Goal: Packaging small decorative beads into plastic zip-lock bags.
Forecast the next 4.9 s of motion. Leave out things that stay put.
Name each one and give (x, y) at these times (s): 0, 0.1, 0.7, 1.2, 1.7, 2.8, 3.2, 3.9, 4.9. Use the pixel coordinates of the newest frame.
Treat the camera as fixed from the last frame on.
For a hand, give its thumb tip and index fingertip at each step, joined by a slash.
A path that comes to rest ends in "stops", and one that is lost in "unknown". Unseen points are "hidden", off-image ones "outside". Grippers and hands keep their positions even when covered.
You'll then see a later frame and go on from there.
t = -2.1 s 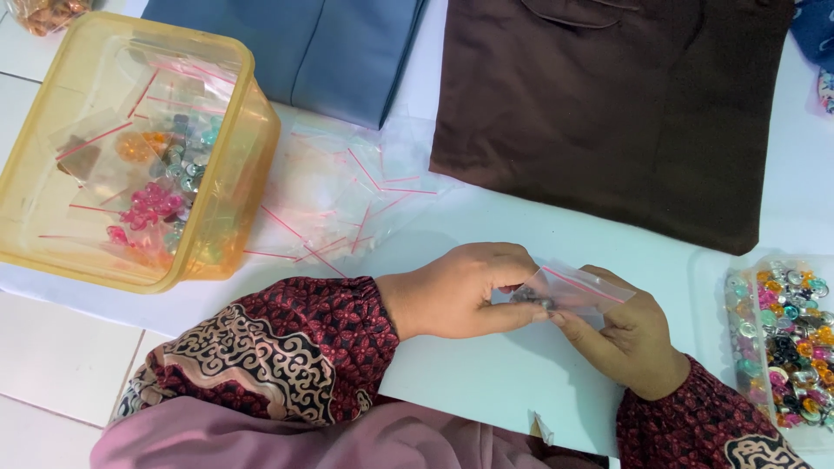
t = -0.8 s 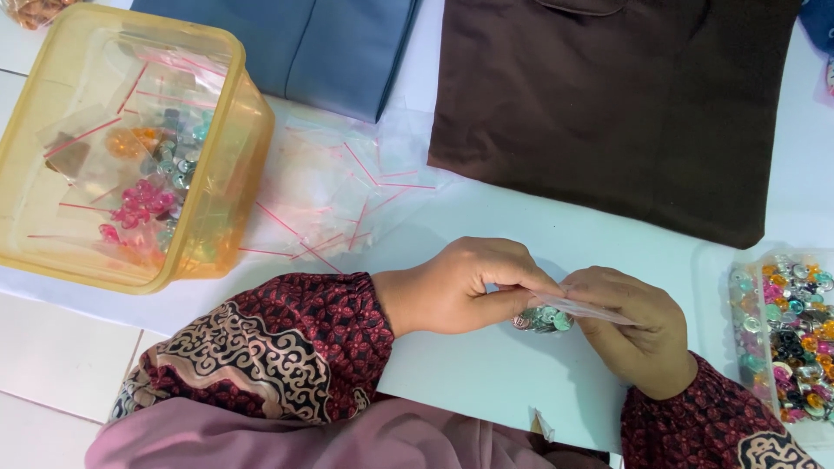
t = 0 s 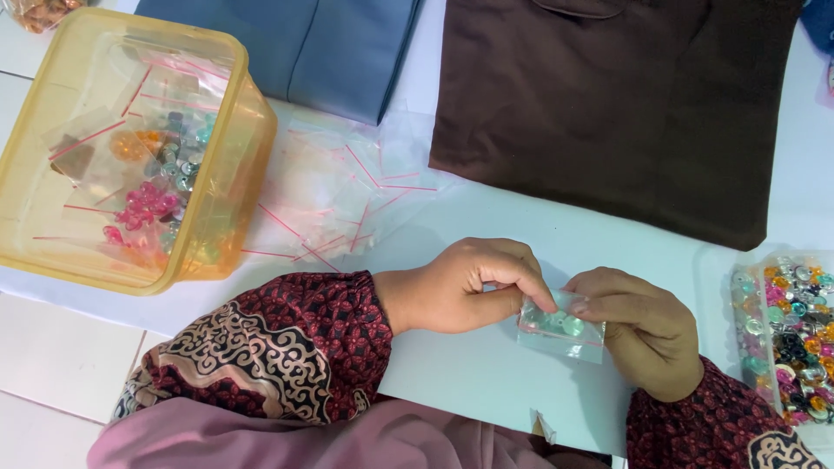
small zip-lock bag of silver-green beads: (562, 324) (561, 323) (547, 306) (558, 310) (548, 303) (545, 306) (544, 308) (547, 306) (553, 306)
left hand: (523, 291)/(552, 307) (522, 286)/(550, 304) (515, 275)/(545, 288) (530, 312)/(551, 291) (539, 312)/(551, 294) (538, 314)/(545, 297) (537, 314)/(541, 304) (538, 314)/(546, 298) (540, 313)/(549, 303)
right hand: (603, 311)/(576, 313) (602, 311)/(575, 312) (570, 307)/(564, 295) (579, 315)/(573, 293) (560, 332)/(567, 290) (556, 321)/(555, 300) (550, 323)/(550, 302) (556, 325)/(561, 301) (565, 326)/(562, 298)

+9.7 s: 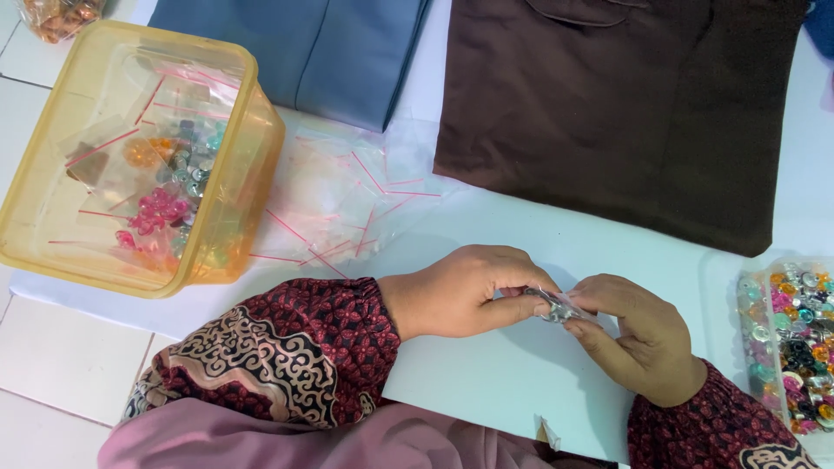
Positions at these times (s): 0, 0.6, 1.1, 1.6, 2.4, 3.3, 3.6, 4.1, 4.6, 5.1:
right hand: (572, 325)/(567, 301) (575, 321)/(568, 303) (574, 322)/(567, 306) (576, 320)/(567, 308) (581, 319)/(571, 303) (580, 322)/(575, 302) (584, 319)/(578, 300) (586, 320)/(580, 302) (587, 321)/(579, 302) (589, 312)/(573, 294)

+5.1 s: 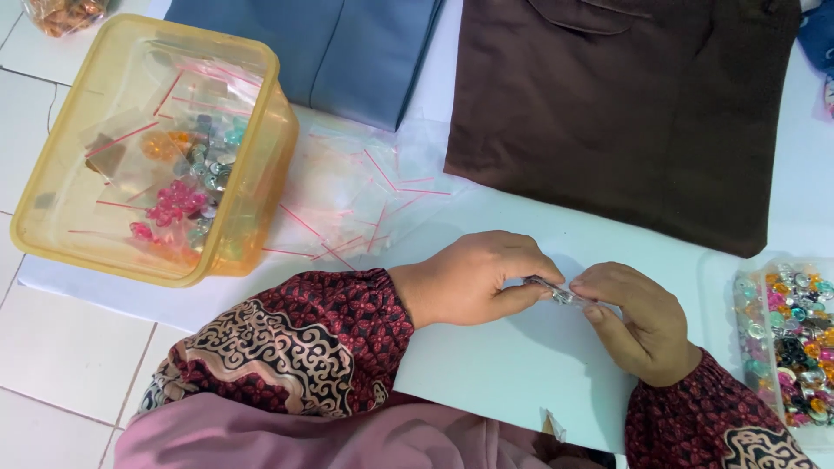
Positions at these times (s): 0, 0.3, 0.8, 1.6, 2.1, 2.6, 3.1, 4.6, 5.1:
small zip-lock bag of silver-green beads: (558, 292) (547, 289) (531, 314) (421, 455) (181, 214) hidden hidden hidden hidden
left hand: (543, 290)/(560, 285) (548, 307)/(557, 281) (534, 286)/(540, 281) (417, 456)/(418, 449) (171, 214)/(167, 204) (131, 172)/(76, 126) (326, 407)/(325, 381) (719, 397)/(788, 399) (728, 384)/(792, 382)
right hand: (592, 305)/(576, 288) (580, 284)/(568, 276) (574, 295)/(565, 295) (447, 445)/(437, 446) (222, 196)/(205, 185) (203, 139)/(178, 116) (341, 333)/(309, 331) (826, 413)/(774, 409) outside

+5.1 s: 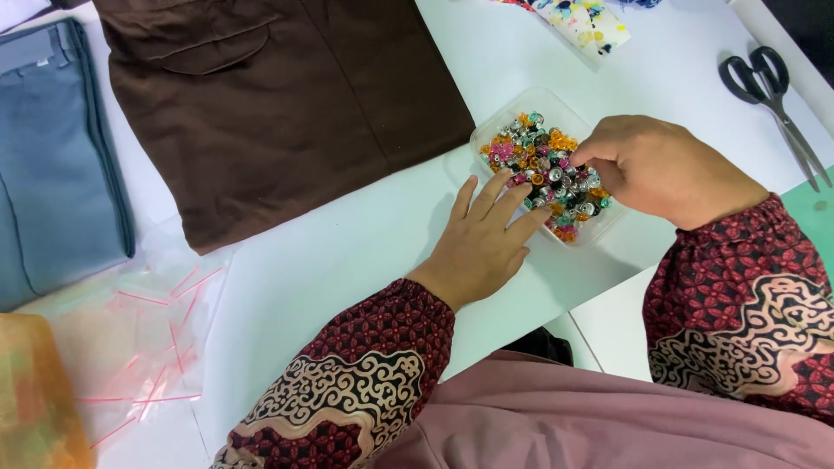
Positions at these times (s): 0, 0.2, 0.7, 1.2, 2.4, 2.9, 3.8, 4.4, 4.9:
orange bead: hidden hidden hidden (562, 159) (343, 281) stops
left hand: (522, 243)/(544, 212) (516, 232)/(540, 213) (514, 242)/(536, 214) (503, 213)/(519, 195) (333, 281)/(334, 274) (336, 275)/(332, 262) (512, 175)/(518, 170) (500, 161)/(496, 157) (503, 159)/(505, 153)
right hand: (595, 159)/(570, 160) (578, 157)/(553, 155) (564, 155)/(555, 156) (569, 162)/(552, 150) (345, 282)/(342, 277) (407, 255)/(404, 244) (527, 159)/(518, 151) (531, 161)/(525, 158) (543, 139)/(525, 132)

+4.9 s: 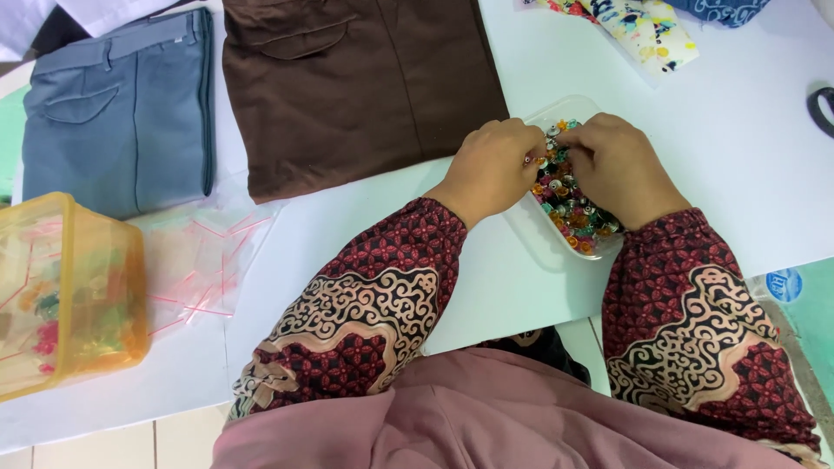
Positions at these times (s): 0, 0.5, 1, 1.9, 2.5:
orange bead: (541, 162) (373, 221) (338, 250) hidden hidden
black bead: hidden (515, 172) (570, 164) hidden hidden
left hand: (530, 163)/(533, 158) (369, 226)/(371, 223) (330, 257)/(333, 250) (348, 266)/(350, 262) (408, 262)/(412, 258)
right hand: (578, 151)/(562, 142) (519, 176)/(509, 166) (581, 164)/(560, 155) (567, 179)/(558, 173) (535, 194)/(523, 193)

